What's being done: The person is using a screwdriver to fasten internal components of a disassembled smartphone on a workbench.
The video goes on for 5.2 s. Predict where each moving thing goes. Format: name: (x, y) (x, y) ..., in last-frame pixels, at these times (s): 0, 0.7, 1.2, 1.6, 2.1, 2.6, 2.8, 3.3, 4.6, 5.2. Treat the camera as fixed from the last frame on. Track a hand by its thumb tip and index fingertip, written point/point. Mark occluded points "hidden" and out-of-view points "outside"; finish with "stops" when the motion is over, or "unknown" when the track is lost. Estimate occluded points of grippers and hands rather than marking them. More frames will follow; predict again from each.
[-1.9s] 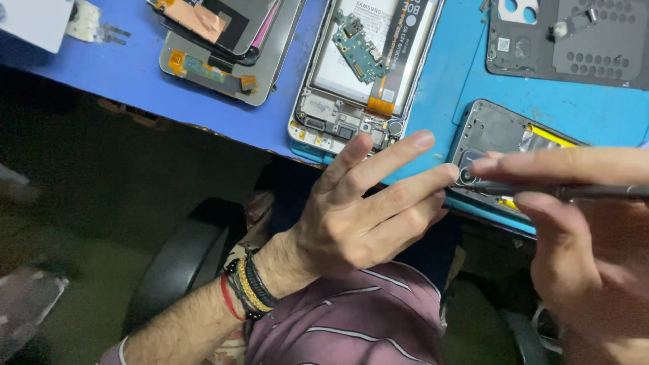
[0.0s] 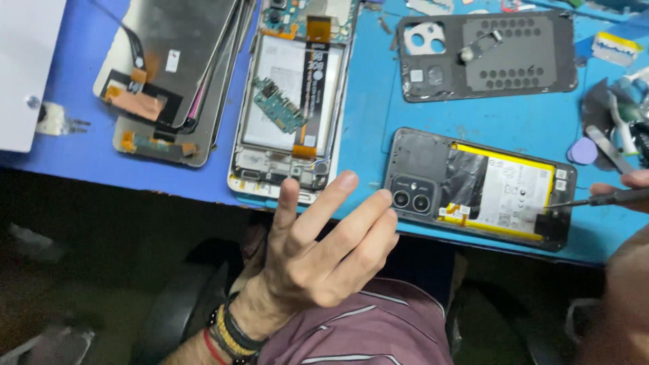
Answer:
dark precision screwdriver with silver cap: (608, 199) (578, 222) (492, 205) (472, 206) (476, 201) (457, 201) (468, 212) (628, 204) (481, 216) (472, 205)
left hand: (390, 215)/(396, 214) (401, 235)/(402, 216) (364, 225)/(374, 218) (364, 222)/(376, 219) (366, 224)/(380, 212) (363, 236)/(384, 212) (366, 236)/(386, 215) (384, 227)/(396, 223) (348, 230)/(366, 212) (352, 230)/(369, 215)
right hand: outside/(629, 183) (593, 222)/(599, 194) (475, 184)/(474, 186) (425, 190)/(424, 192) (410, 179)/(455, 207) (415, 188)/(523, 179) (425, 202)/(509, 193) outside/(623, 187) (456, 197)/(471, 192) (415, 205)/(412, 207)

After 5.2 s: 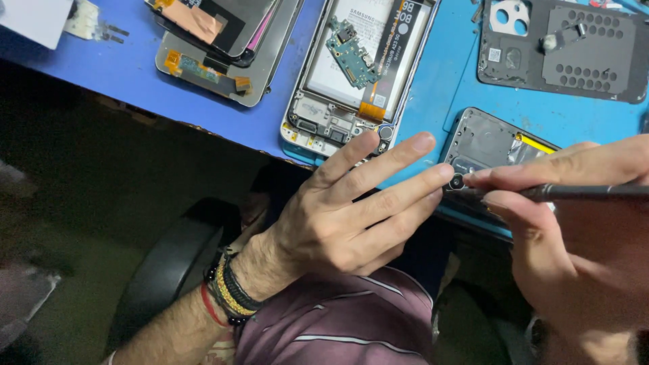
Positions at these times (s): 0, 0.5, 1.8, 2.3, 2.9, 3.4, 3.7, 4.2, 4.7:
dark precision screwdriver with silver cap: (568, 193) (578, 191) outside outside outside outside outside outside outside
left hand: (424, 203)/(443, 190) (425, 205)/(448, 190) (454, 219)/(464, 194) outside outside outside outside outside outside
right hand: (493, 186)/(490, 187) (583, 179)/(566, 197) outside outside outside outside outside outside outside

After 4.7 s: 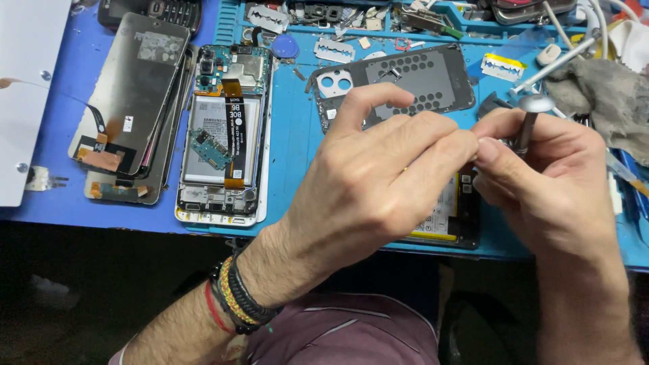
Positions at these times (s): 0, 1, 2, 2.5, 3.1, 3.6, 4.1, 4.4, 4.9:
dark precision screwdriver with silver cap: (526, 130) (545, 126) (472, 150) (437, 174) (383, 187) (377, 173) (385, 145) (341, 126) (391, 134)
left hand: (459, 146)/(470, 136) (419, 130)/(414, 124) (390, 162)/(386, 160) (301, 187)/(290, 191) (282, 195)/(272, 194) (276, 186)/(266, 188) (302, 147)/(291, 165) (294, 139)/(289, 156) (316, 144)/(305, 170)
right hand: (484, 151)/(482, 144) (521, 142)/(506, 157) (464, 177)/(435, 123) (489, 163)/(474, 154) (407, 179)/(399, 190) (373, 161)/(386, 151) (355, 127)/(374, 164) (348, 114)/(328, 89) (400, 117)/(384, 116)

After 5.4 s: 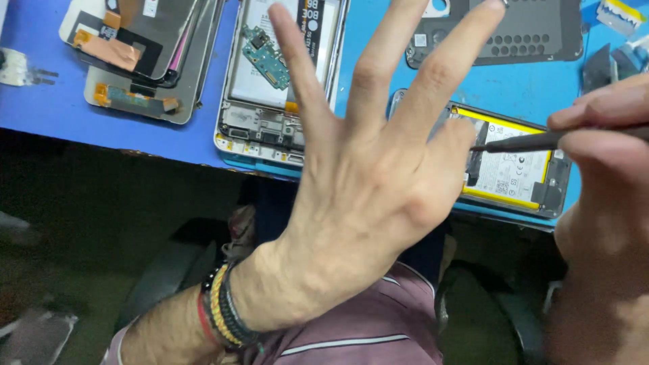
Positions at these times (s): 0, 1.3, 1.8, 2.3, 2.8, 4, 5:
dark precision screwdriver with silver cap: (563, 139) (542, 184) (541, 193) (529, 169) (533, 210) (530, 208) (536, 201)
left hand: (460, 117)/(449, 129) (439, 184)/(435, 151) (436, 187)/(424, 177) (422, 197)/(431, 188) (415, 204)/(438, 197) (412, 209)/(427, 208) (413, 207)/(429, 208)
right hand: (575, 134)/(566, 149) (524, 186)/(530, 169) (503, 203)/(503, 215) (545, 165)/(549, 90) (518, 211)/(514, 226) (492, 206)/(485, 214) (485, 189)/(511, 175)

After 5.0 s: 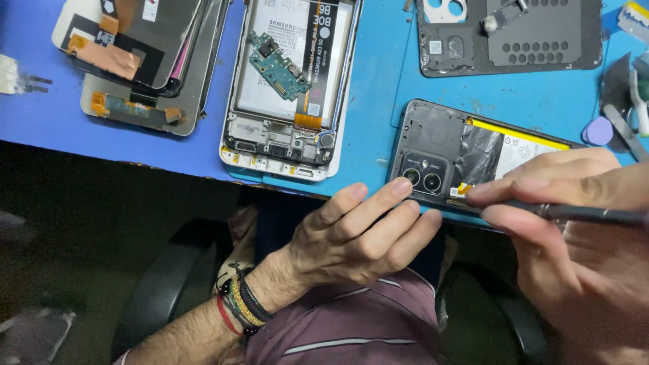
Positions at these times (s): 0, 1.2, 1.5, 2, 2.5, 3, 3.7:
dark precision screwdriver with silver cap: (558, 212) outside outside outside outside (641, 153) (615, 177)
left hand: (420, 210)/(438, 214) (421, 230)/(443, 222) (419, 227)/(444, 229) (436, 234)/(460, 233) (541, 224)/(569, 218) (548, 240)/(571, 220) (450, 251)/(474, 249)
right hand: (500, 196)/(531, 183) outside outside outside (647, 167)/outside (609, 163)/outside (647, 182)/outside

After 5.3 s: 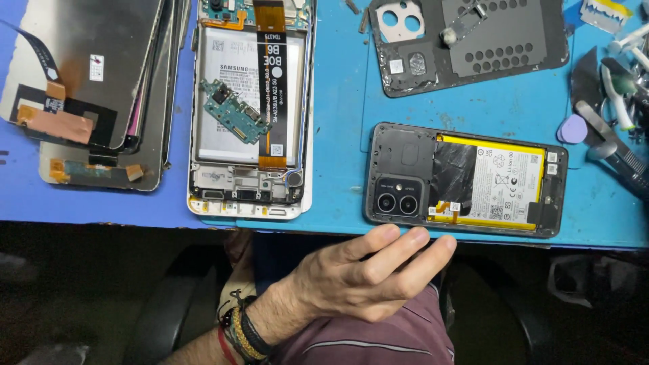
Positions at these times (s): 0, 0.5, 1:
left hand: (424, 252)/(449, 247) (423, 256)/(452, 252) (438, 256)/(465, 259)

